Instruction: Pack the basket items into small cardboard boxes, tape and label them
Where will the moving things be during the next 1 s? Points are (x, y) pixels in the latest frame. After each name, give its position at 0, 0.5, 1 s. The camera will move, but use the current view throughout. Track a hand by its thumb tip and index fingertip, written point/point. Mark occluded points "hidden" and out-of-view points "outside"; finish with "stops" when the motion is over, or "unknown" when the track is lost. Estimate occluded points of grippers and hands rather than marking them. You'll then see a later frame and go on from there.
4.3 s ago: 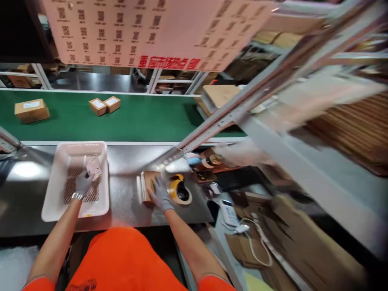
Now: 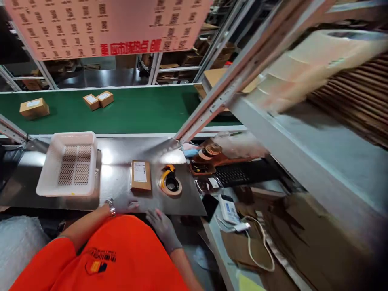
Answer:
white plastic basket: (69, 164) (70, 167) (68, 154)
left hand: (137, 203)/(139, 197) (46, 182)/(36, 181) (38, 174)/(40, 170)

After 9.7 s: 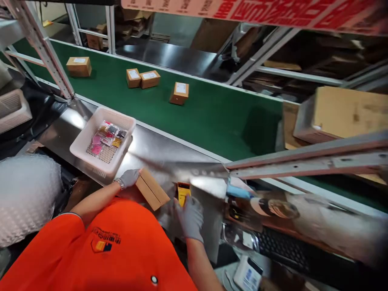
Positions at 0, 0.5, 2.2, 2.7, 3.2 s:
yellow tape dispenser: (184, 196) (165, 195) stops
oblong cardboard box: (152, 189) (145, 187) (134, 170) stops
yellow item packet: (118, 143) (118, 143) (116, 145) (128, 135) hidden
left hand: (140, 170)/(140, 177) (133, 176)/(135, 175) (124, 170)/(122, 169) (121, 168)/(121, 168) (121, 168)/(122, 167)
right hand: (177, 198)/(185, 196) (156, 188)/(156, 193) (117, 150)/(116, 138) (124, 141)/(124, 137) (130, 158)/(123, 154)

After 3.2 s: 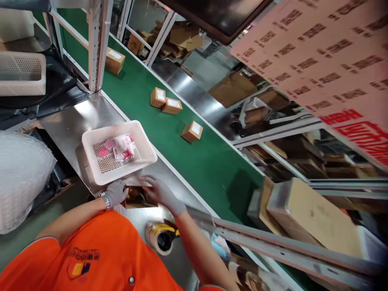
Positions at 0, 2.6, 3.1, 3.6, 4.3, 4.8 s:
flat pink printed packet: (117, 153) (126, 150) (138, 194) (135, 197) hidden hidden
red and clear item packet: (129, 141) (129, 141) (129, 141) (129, 141) (122, 151) (137, 148)
right hand: (143, 185)/(136, 178) (137, 151)/(135, 151) (152, 198)/(143, 194) (136, 169)/(133, 164) (119, 156)/(121, 149) (134, 151)/(135, 150)

